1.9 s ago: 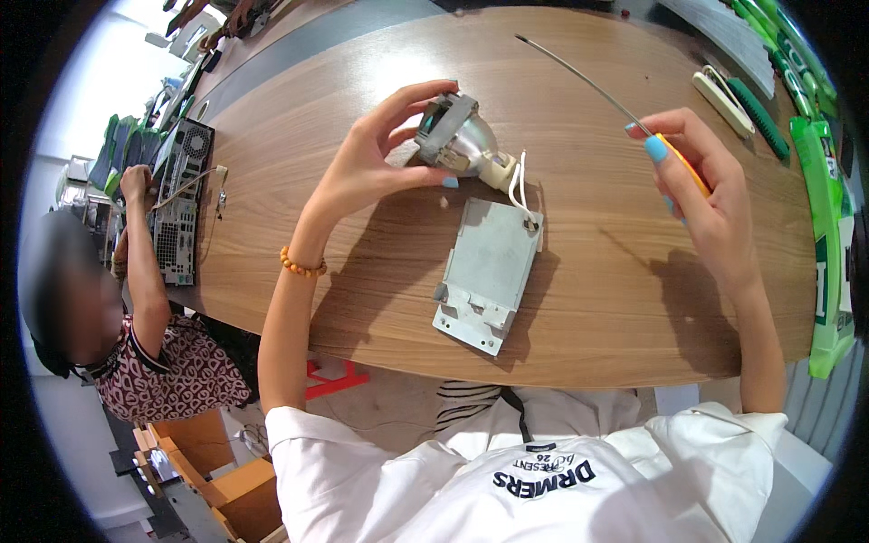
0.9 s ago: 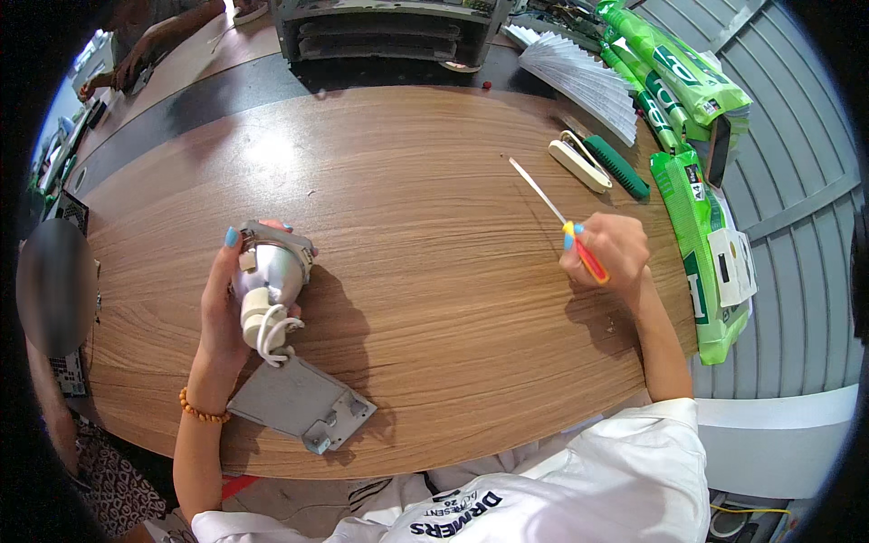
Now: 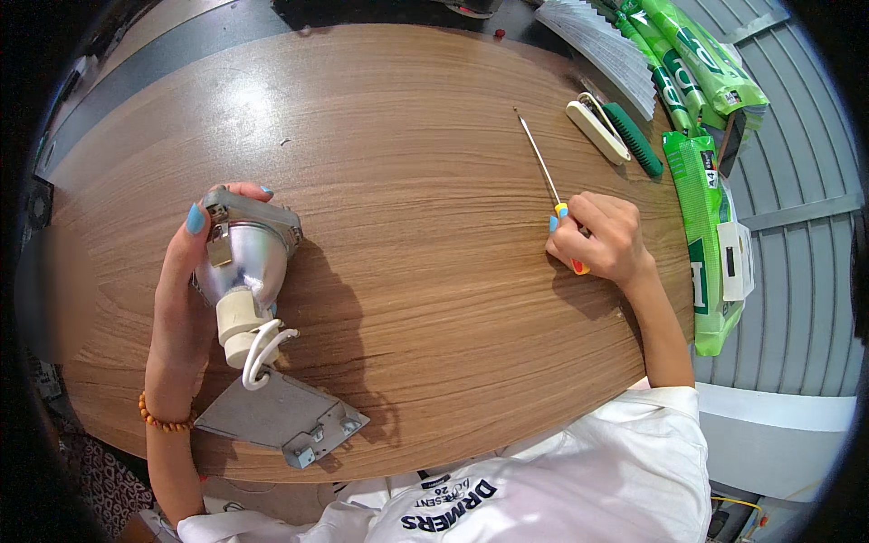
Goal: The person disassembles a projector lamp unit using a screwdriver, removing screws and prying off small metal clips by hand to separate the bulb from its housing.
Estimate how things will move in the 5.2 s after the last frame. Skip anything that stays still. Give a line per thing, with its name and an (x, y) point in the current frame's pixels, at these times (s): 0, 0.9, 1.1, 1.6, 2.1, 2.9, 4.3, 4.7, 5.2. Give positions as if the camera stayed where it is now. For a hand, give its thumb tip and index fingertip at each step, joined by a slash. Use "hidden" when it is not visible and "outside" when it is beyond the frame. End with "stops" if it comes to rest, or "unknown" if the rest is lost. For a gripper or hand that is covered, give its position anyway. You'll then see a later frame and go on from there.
projector lamp with wired metal plate: (247, 265) (256, 269) (271, 271) (279, 297) (291, 310) (300, 305) (303, 316) (299, 321) (301, 329)
red and yellow screwdriver: (557, 200) (558, 197) (574, 226) (538, 363) (471, 348) (462, 351) (482, 352) (488, 346) (500, 326)
small metal screw: (515, 109) (510, 107) (500, 114) (367, 203) (320, 224) (317, 238) (316, 258) (322, 257) (279, 296)
left hand: (194, 197)/(262, 195) (205, 203)/(266, 191) (200, 203)/(269, 201) (216, 190)/(282, 241) (243, 212)/(286, 283) (261, 219)/(297, 258) (268, 222)/(300, 269) (268, 219)/(307, 285) (269, 229)/(301, 285)
right hand: (564, 226)/(578, 239) (558, 221)/(579, 236) (586, 250)/(590, 253) (543, 420)/(572, 426) (497, 379)/(513, 411) (501, 377)/(508, 412) (516, 394)/(536, 391) (525, 385)/(544, 377) (577, 349)/(623, 122)

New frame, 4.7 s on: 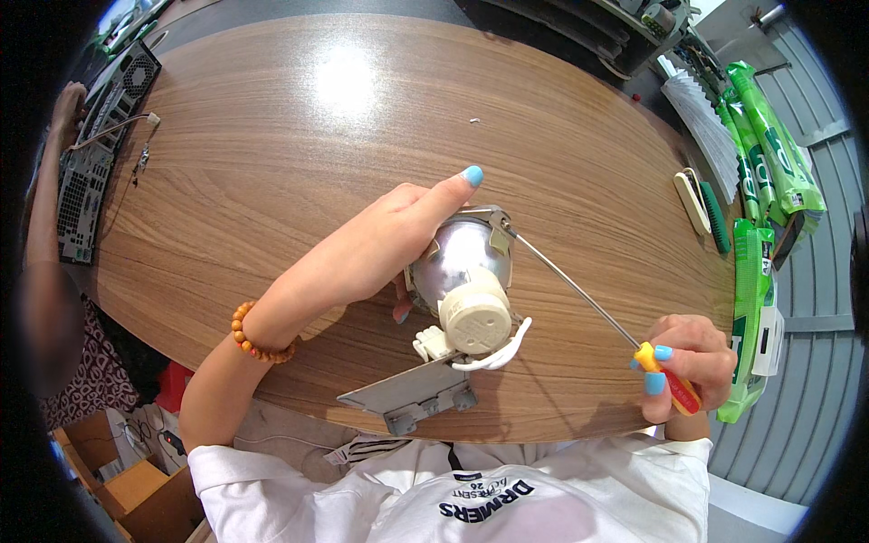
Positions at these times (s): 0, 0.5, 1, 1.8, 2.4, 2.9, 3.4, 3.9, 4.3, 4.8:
projector lamp with wired metal plate: (464, 274) (463, 281) (478, 279) (469, 277) (437, 210) stops
red and yellow screwdriver: (621, 331) (672, 296) (667, 137) (663, 213) (660, 210) (650, 237) (635, 351) (611, 353) (614, 350) (618, 344)
small metal screw: (506, 227) (511, 237) (548, 247) (532, 224) (560, 186) (555, 230) (504, 163) (512, 188) (522, 191) (520, 188)
left hand: (479, 178)/(461, 249) (476, 186)/(455, 248) (499, 193)/(469, 238) (488, 187)/(470, 246) (462, 142)/(462, 138) (530, 235)/(554, 216) (461, 158)/(556, 144) (467, 193)/(566, 166) (483, 205)/(577, 173) (479, 201)/(569, 193)
right hand: (633, 371)/(663, 354) (705, 321)/(752, 204) (677, 77)/(686, 94) (711, 187)/(704, 200) (703, 204)/(703, 220) (700, 219)/(698, 235) (643, 442)/(682, 418) (611, 432)/(658, 430) (611, 425)/(662, 424) (617, 421)/(663, 409)

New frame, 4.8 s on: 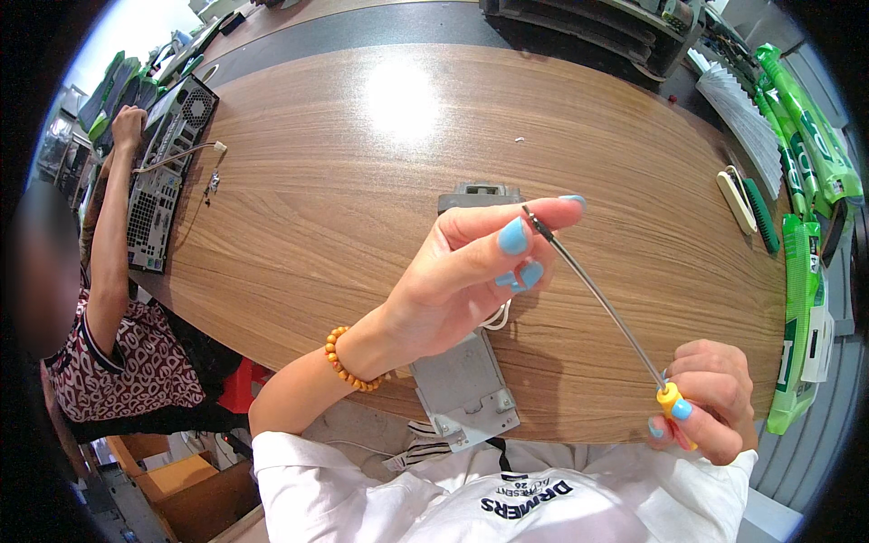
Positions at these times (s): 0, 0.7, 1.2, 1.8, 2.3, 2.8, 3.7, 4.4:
projector lamp with wired metal plate: (478, 227) (478, 227) (481, 243) (487, 247) stops
red and yellow screwdriver: (637, 348) (675, 342) (631, 352) (611, 341) (609, 334) stops
small metal screw: (525, 209) (588, 176) (545, 220) (527, 226) stops
left hand: (492, 222)/(568, 209) (466, 261)/(457, 164) (504, 258)/(503, 192) (513, 255)/(500, 197) stops
right hand: (635, 424)/(676, 413) (653, 413)/(697, 411) (626, 393)/(650, 387) (616, 377)/(636, 371) (614, 370)/(634, 368) unknown

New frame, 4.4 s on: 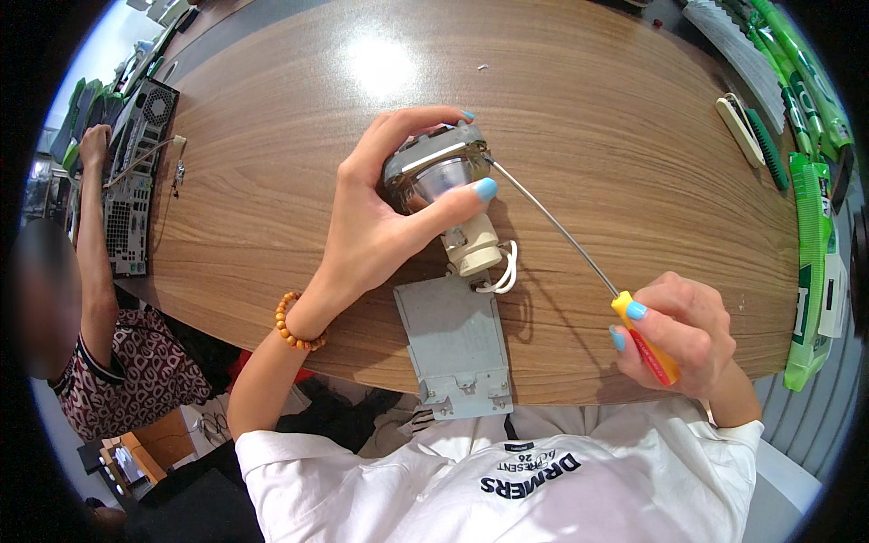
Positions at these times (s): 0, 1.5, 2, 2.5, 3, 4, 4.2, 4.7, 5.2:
projector lamp with wired metal plate: (449, 189) (464, 204) (461, 203) (453, 193) (466, 200) stops
red and yellow screwdriver: (604, 278) (608, 243) (672, 180) (671, 183) (650, 181) (603, 148) (602, 149) (608, 149) (610, 152)
small metal screw: (487, 157) hidden (528, 87) (545, 92) (511, 118) (460, 132) stops
left hand: (481, 198)/(462, 130) (496, 235)/(459, 153) (498, 250)/(455, 142) (447, 240)/(445, 126) (473, 244)/(460, 134) (374, 185)/(469, 142) (381, 184)/(468, 143) (395, 185)/(469, 146) (400, 187)/(468, 147)
right hand: (612, 319)/(638, 313) (652, 265)/(660, 241) (734, 209)/(712, 215) (736, 212)/(711, 219) (714, 182)/(687, 214) (652, 126)/(643, 168) (650, 128)/(640, 170) (654, 130)/(652, 169) (663, 140)/(671, 179)

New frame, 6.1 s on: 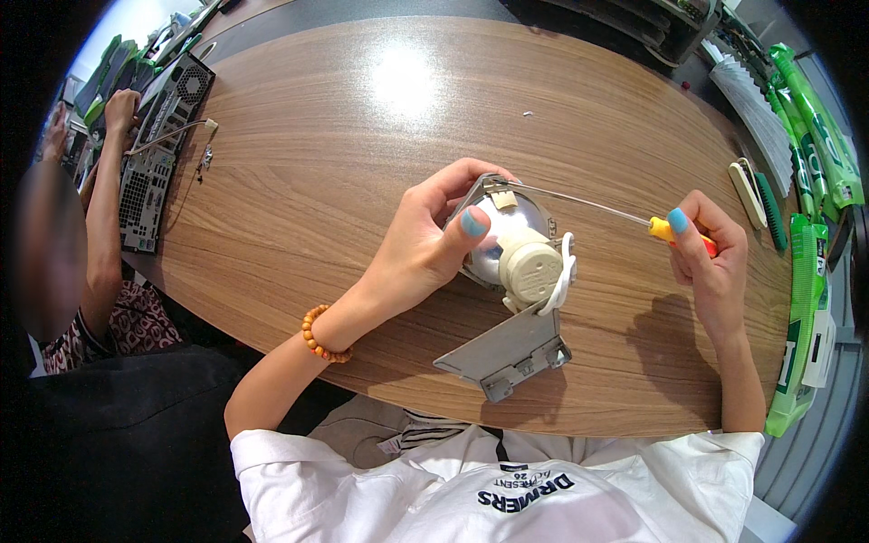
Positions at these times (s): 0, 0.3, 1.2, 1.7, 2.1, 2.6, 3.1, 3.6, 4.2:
projector lamp with wired metal plate: (513, 244) (511, 246) (503, 260) (502, 261) (502, 253) (513, 189) stops
red and yellow screwdriver: (631, 217) (628, 216) (638, 213) (642, 210) (654, 182) (665, 174) (672, 157) (689, 191) (731, 212)
small metal screw: (501, 183) (500, 184) (514, 176) (518, 180) (547, 148) (566, 127) hidden hidden hidden
left hand: (489, 222)/(513, 188) (491, 184)/(510, 189) (478, 203)/(509, 200) (485, 198)/(513, 194) (482, 199)/(509, 184) (570, 146)/(569, 123) (543, 109)/(544, 106) (592, 103)/(619, 109) (581, 156)/(615, 163)
right hand: (674, 215)/(673, 241) (672, 210)/(668, 244) (684, 208)/(685, 240) (682, 202)/(686, 235) (694, 182)/(693, 209) (706, 178)/(697, 202) (704, 166)/(697, 182) (696, 211)/(720, 187) (640, 187)/(660, 166)

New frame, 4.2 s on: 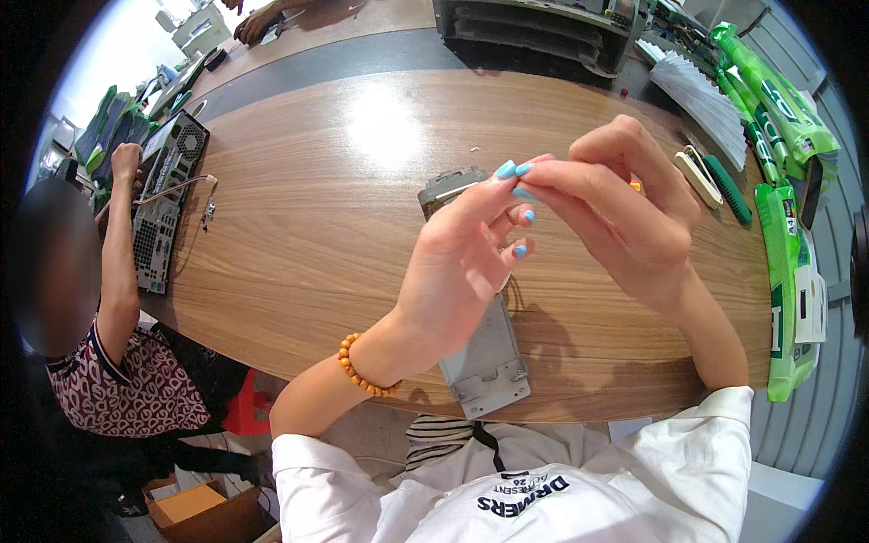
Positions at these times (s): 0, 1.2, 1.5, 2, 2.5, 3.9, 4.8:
projector lamp with wired metal plate: (459, 210) (497, 293) (502, 290) (488, 294) stops
small metal screw: hidden (561, 238) (543, 247) (532, 250) hidden hidden hidden
left hand: (492, 174)/(524, 173) (502, 242)/(518, 281) (494, 224)/(519, 269) (465, 217)/(512, 261) (445, 198)/(508, 253) (442, 195)/(518, 263) (447, 187)/(514, 274)
right hand: (548, 187)/(547, 165) (569, 242)/(573, 224) (559, 243)/(560, 230) (549, 249)/(547, 238) (565, 255)/(540, 238) (575, 269)/(543, 248) (575, 262)/(546, 250)

